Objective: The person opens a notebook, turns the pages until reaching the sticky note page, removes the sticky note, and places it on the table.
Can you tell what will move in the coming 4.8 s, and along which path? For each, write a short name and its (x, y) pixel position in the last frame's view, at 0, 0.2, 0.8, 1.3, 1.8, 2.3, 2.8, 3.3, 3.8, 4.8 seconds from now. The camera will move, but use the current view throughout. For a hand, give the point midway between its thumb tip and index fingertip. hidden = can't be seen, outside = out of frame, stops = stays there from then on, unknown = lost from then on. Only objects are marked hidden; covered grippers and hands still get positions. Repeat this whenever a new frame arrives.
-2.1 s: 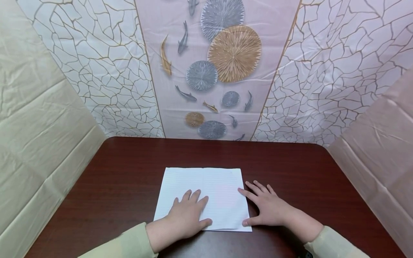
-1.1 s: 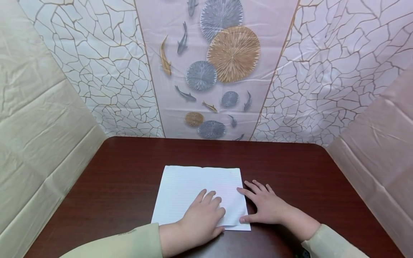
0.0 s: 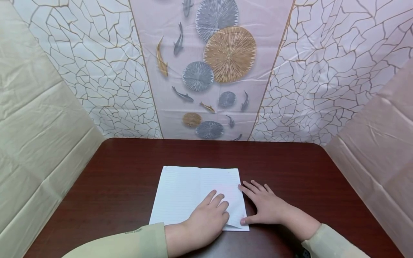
white lined notebook page: (225, 192) (225, 192) (225, 189) (224, 182) (216, 182) (205, 190) (191, 191) (182, 197) (179, 203) (173, 195)
left hand: (226, 217) (226, 217) (226, 215) (224, 200) (212, 192) (194, 190) (172, 199) (158, 214) (156, 225) (159, 217)

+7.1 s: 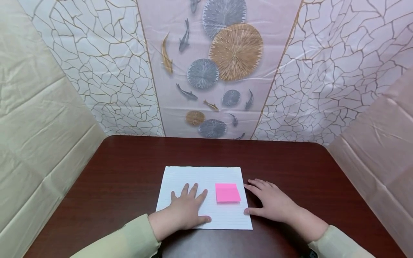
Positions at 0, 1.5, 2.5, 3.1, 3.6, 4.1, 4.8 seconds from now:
pink sticky note: (228, 193) (222, 191) (226, 186) (232, 179) (242, 174) (251, 173) (258, 177)
right hand: (248, 196) (235, 192) (233, 188) (241, 179) (250, 172) (258, 171) (267, 179)

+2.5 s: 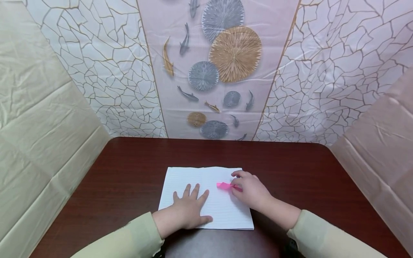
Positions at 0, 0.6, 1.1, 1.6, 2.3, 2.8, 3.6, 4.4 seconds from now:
pink sticky note: (227, 186) (233, 180) (243, 175) (252, 173) (259, 177) (262, 182) (261, 189) (261, 189)
right hand: (234, 188) (242, 179) (251, 172) (259, 171) (268, 179) (273, 185) (260, 191) (261, 190)

